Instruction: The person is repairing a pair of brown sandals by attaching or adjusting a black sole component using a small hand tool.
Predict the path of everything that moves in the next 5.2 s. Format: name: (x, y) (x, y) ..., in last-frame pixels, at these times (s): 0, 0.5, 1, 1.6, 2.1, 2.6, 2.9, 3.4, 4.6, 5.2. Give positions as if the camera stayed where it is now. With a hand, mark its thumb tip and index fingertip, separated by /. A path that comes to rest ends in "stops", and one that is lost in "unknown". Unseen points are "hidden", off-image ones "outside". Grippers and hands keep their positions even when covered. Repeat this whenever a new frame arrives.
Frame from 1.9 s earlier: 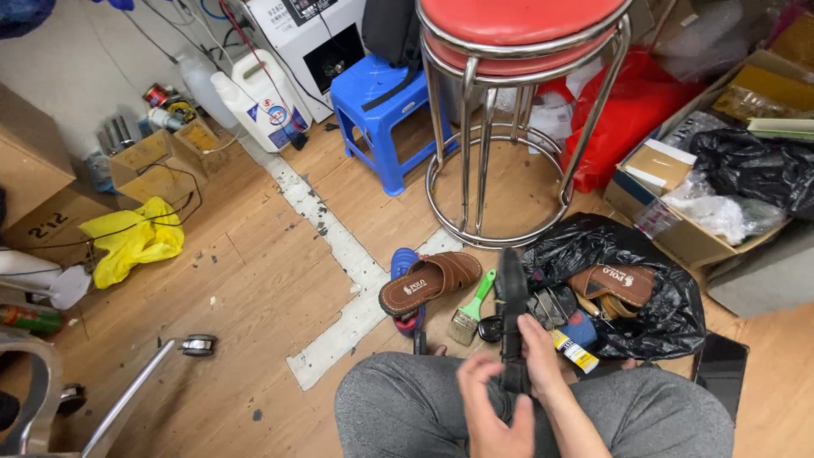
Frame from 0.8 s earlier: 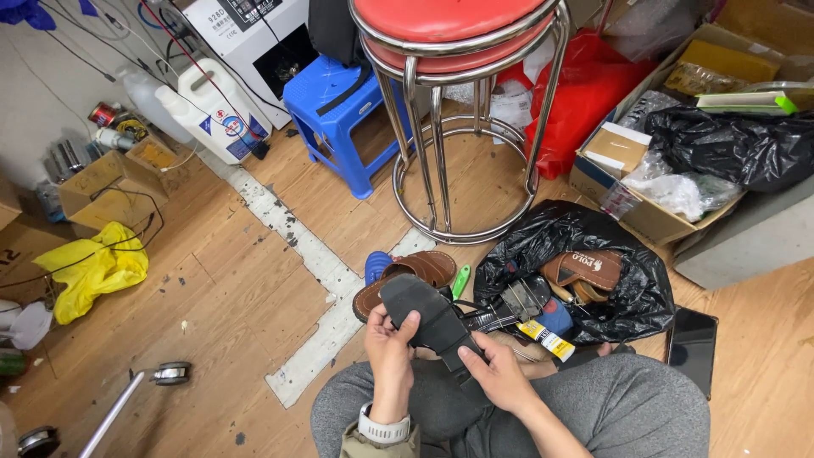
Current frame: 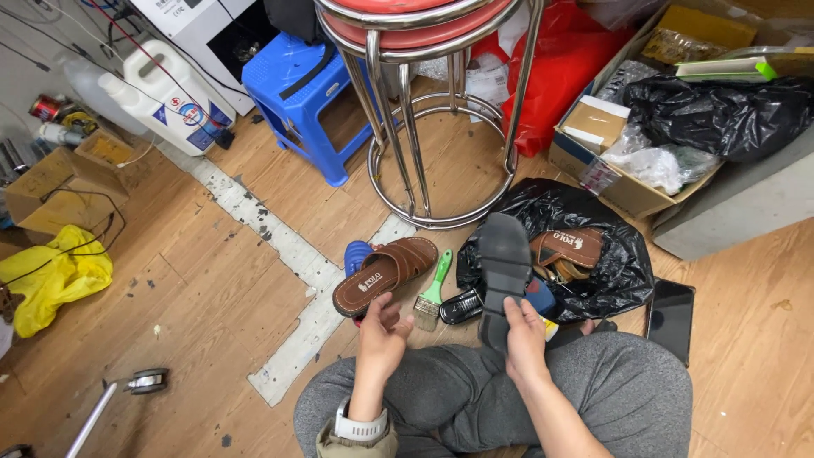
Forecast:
black strappy sandal: (504, 280) (543, 292) (535, 274) (483, 290) (479, 293) (497, 287) (498, 284) (530, 300) (412, 275) (418, 267)
black strappy sandal: (473, 302) (497, 282) (478, 273) (463, 280) (461, 284) (482, 280) (480, 279) (460, 277) (473, 287) (473, 287)
left hand: (416, 316)/(396, 294) (472, 311)/(468, 287) (480, 312)/(478, 301) (489, 314)/(480, 303) (491, 325)/(479, 302) (504, 343)/(493, 296) (506, 342)/(489, 295) (485, 315)/(446, 298) (402, 260)/(400, 246) (407, 254)/(405, 242)
right hand: (508, 301)/(505, 296) (535, 316)/(534, 311) (535, 295)/(540, 287) (498, 308)/(489, 311) (505, 322)/(493, 313) (485, 308)/(490, 282) (484, 311)/(484, 285) (526, 295)/(528, 299) (428, 255)/(434, 237) (440, 242)/(437, 226)

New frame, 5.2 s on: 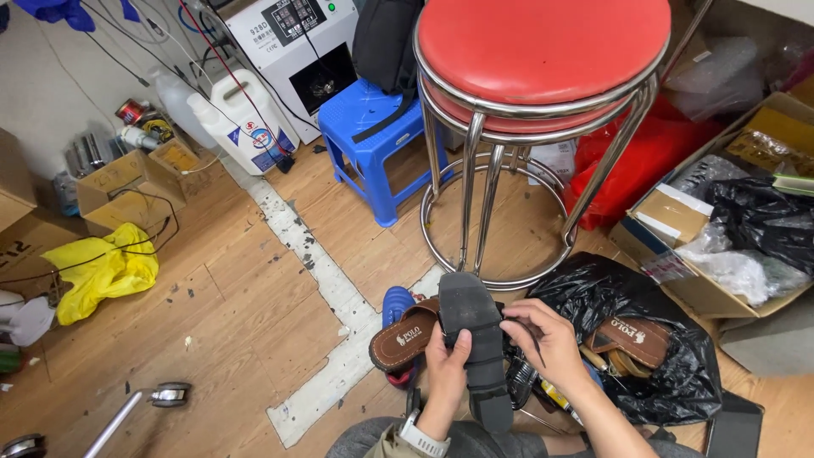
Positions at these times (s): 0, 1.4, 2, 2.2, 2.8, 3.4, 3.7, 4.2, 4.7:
black strappy sandal: (477, 346) (477, 362) (481, 368) (494, 371) (500, 374) (500, 384) (501, 386) (481, 377) (464, 360)
left hand: (467, 330)/(463, 313) (461, 333)/(470, 322) (474, 338)/(477, 334) (506, 376)/(490, 322) (520, 385)/(500, 326) (510, 392)/(506, 339) (513, 391)/(511, 346) (477, 351)/(503, 343) (458, 347)/(433, 321)
right hand: (505, 326)/(503, 307) (510, 340)/(500, 322) (514, 347)/(507, 340) (520, 353)/(516, 350) (500, 363)/(514, 369) (500, 362)/(506, 370) (501, 365)/(508, 369) (500, 339)/(493, 320) (468, 424)/(468, 345)

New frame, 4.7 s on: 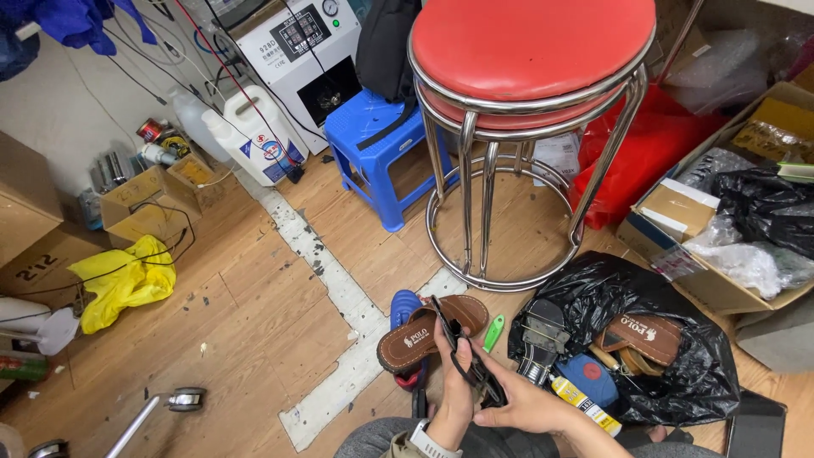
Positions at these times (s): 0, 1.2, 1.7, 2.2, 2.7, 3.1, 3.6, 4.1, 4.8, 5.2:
black strappy sandal: (468, 356) (473, 354) (498, 350) (496, 350) (498, 352) (501, 352) (505, 346) (499, 356) (474, 363) (486, 364)
left hand: (460, 342)/(438, 319) (462, 337)/(446, 320) (425, 333)/(442, 311) (452, 334)/(449, 318) (462, 334)/(459, 316) (458, 333)/(458, 315) (465, 335)/(466, 320) (469, 338)/(472, 321) (471, 337)/(463, 320) (494, 351)/(481, 325)
right hand: (472, 419)/(472, 342) (481, 412)/(473, 340) (517, 400)/(494, 384) (516, 400)/(493, 387) (520, 398)/(494, 384) (526, 395)/(490, 371) (525, 389)/(492, 364) (522, 400)/(485, 389) (502, 349)/(502, 319) (510, 340)/(508, 325)

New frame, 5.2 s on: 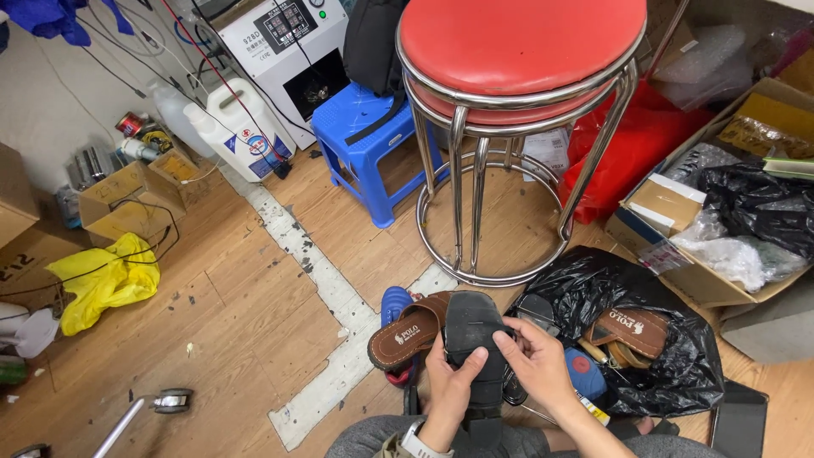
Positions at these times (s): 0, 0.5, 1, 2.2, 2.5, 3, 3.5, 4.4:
black strappy sandal: (476, 361) (470, 368) (463, 372) (480, 378) (481, 376) (480, 373) (473, 374) (473, 375)
left hand: (484, 348)/(471, 322) (457, 339)/(456, 326) (442, 341)/(444, 325) (463, 340)/(474, 338) (466, 340)/(476, 334) (465, 340)/(474, 335) (458, 337)/(472, 338) (456, 336)/(473, 338)
right hand: (500, 337)/(497, 322) (511, 339)/(501, 330) (501, 358)/(491, 349) (506, 367)/(489, 371) (504, 368)/(498, 372) (508, 366)/(502, 370) stops

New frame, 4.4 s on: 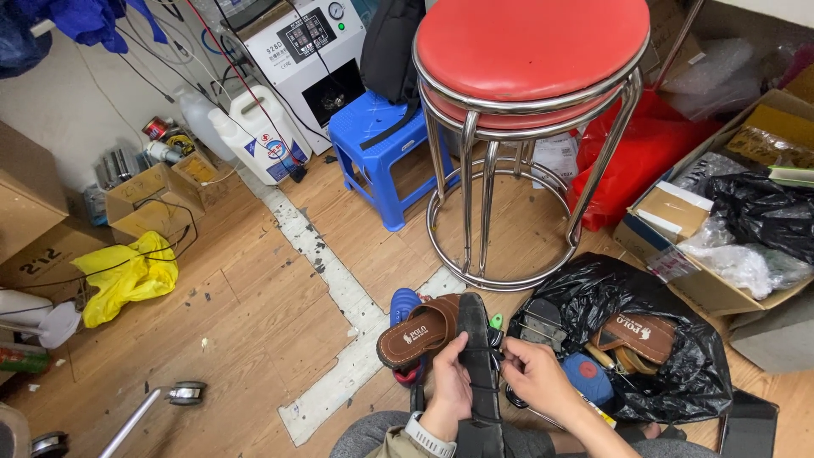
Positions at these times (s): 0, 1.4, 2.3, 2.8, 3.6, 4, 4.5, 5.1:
left hand: (464, 334)/(480, 336) (466, 335)/(481, 338) (467, 336)/(482, 337) (466, 336)/(482, 337) (483, 333)/(496, 349) (459, 334)/(511, 377) (483, 349)/(478, 324) (496, 364)/(497, 331)
right hand: (509, 365)/(513, 371) (511, 366)/(515, 373) (513, 368)/(512, 374) (511, 367)/(508, 373) (515, 366)/(523, 365) (504, 354)/(506, 355) (509, 394)/(539, 397) (507, 352)/(499, 345)

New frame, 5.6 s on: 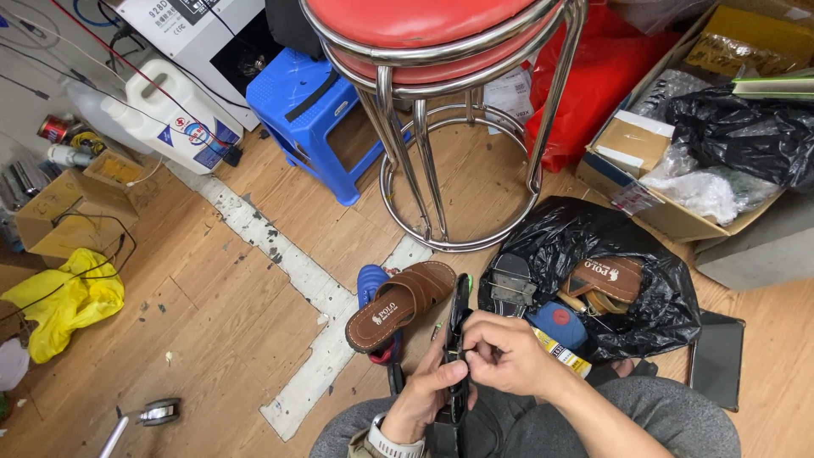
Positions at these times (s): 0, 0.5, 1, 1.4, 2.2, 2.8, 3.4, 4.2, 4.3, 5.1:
black strappy sandal: (457, 361) (460, 360) (464, 360) (465, 356) (462, 357) (452, 350) (455, 348) (463, 342) (461, 343) (445, 339)
left hand: (467, 365)/(465, 314) (473, 365)/(460, 306) (457, 357)/(464, 304) (459, 340)/(461, 300) (461, 348)/(458, 302) (464, 342)/(442, 298) (462, 343)/(436, 296) (485, 356)/(456, 300) (483, 354)/(455, 300) (469, 344)/(435, 296)
right hand: (467, 351)/(473, 354) (465, 354)/(480, 363) (470, 348)/(478, 358) (471, 341)/(477, 348) (472, 345)/(477, 353) (468, 347)/(476, 354) (469, 352)/(474, 358) (482, 354)/(476, 360) (483, 354)/(486, 357) (483, 342)/(478, 342)

